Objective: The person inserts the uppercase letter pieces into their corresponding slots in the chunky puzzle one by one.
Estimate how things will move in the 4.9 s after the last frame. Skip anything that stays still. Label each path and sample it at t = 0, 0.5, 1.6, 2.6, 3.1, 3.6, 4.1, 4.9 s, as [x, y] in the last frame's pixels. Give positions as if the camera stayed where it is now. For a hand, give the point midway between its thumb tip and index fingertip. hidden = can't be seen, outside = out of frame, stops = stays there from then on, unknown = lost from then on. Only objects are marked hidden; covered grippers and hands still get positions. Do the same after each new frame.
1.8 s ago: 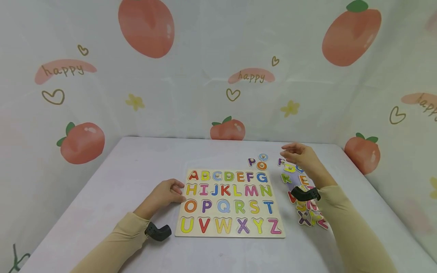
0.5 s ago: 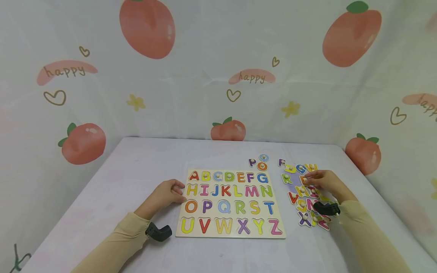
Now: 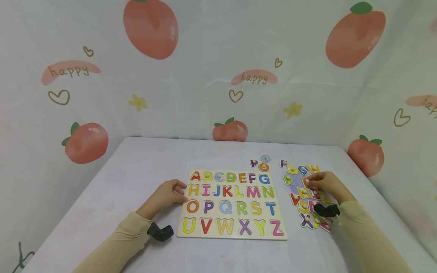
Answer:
orange letter E piece: [307, 181] [300, 170] [244, 174] [242, 178] stops
right hand: [305, 183] [297, 171] [244, 175] [241, 179] [244, 175] [277, 160] [300, 161] [292, 165]

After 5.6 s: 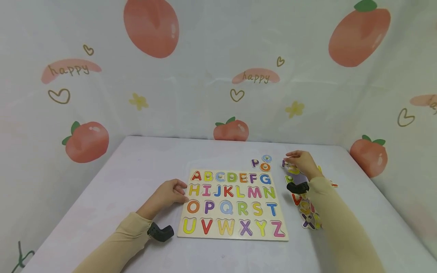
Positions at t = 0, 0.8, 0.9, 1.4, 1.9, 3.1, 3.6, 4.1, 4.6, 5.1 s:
purple letter F piece: [285, 163] [285, 162] [285, 161] [270, 161] [256, 173] [253, 177] stops
right hand: [285, 158] [285, 163] [284, 161] [270, 162] [255, 174] [251, 179] [255, 173] [274, 160] [288, 161] [304, 163]

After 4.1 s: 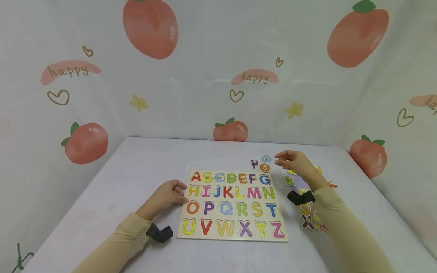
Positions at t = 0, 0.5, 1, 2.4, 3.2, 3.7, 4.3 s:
blue letter G piece: [304, 171] [304, 171] [304, 171] [302, 164] [273, 167] [264, 178] [264, 179]
right hand: [274, 161] [288, 162] [303, 163] [301, 163] [271, 167] [262, 178] [262, 180]

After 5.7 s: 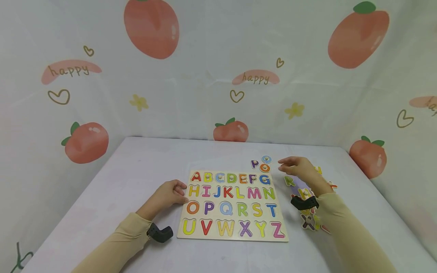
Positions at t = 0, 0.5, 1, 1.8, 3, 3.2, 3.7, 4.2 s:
yellow letter H piece: [305, 193] [305, 193] [305, 193] [304, 194] [274, 173] [259, 172] [224, 180] [202, 188]
right hand: [278, 166] [300, 171] [304, 190] [305, 196] [274, 175] [260, 174] [223, 182] [202, 190]

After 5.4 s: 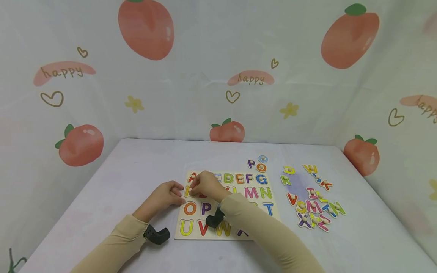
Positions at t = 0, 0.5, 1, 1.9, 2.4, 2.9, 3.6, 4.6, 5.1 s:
pink letter I piece: [312, 193] [312, 193] [312, 193] [312, 193] [312, 193] [312, 193] [312, 192] [250, 172] [213, 183]
right hand: [187, 193] [187, 193] [192, 187] [253, 178] [293, 181] [311, 188] [311, 195] [249, 175] [210, 187]

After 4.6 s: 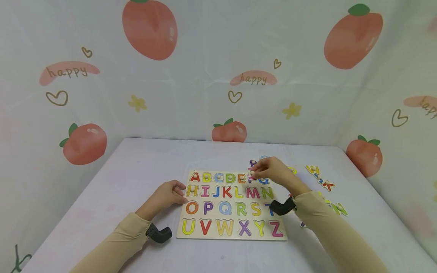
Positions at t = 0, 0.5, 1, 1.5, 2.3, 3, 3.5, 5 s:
pink letter I piece: [252, 171] [215, 183] [206, 189] stops
right hand: [251, 175] [212, 186] [204, 191] [202, 192] [205, 189] [261, 174] [303, 168] [317, 178]

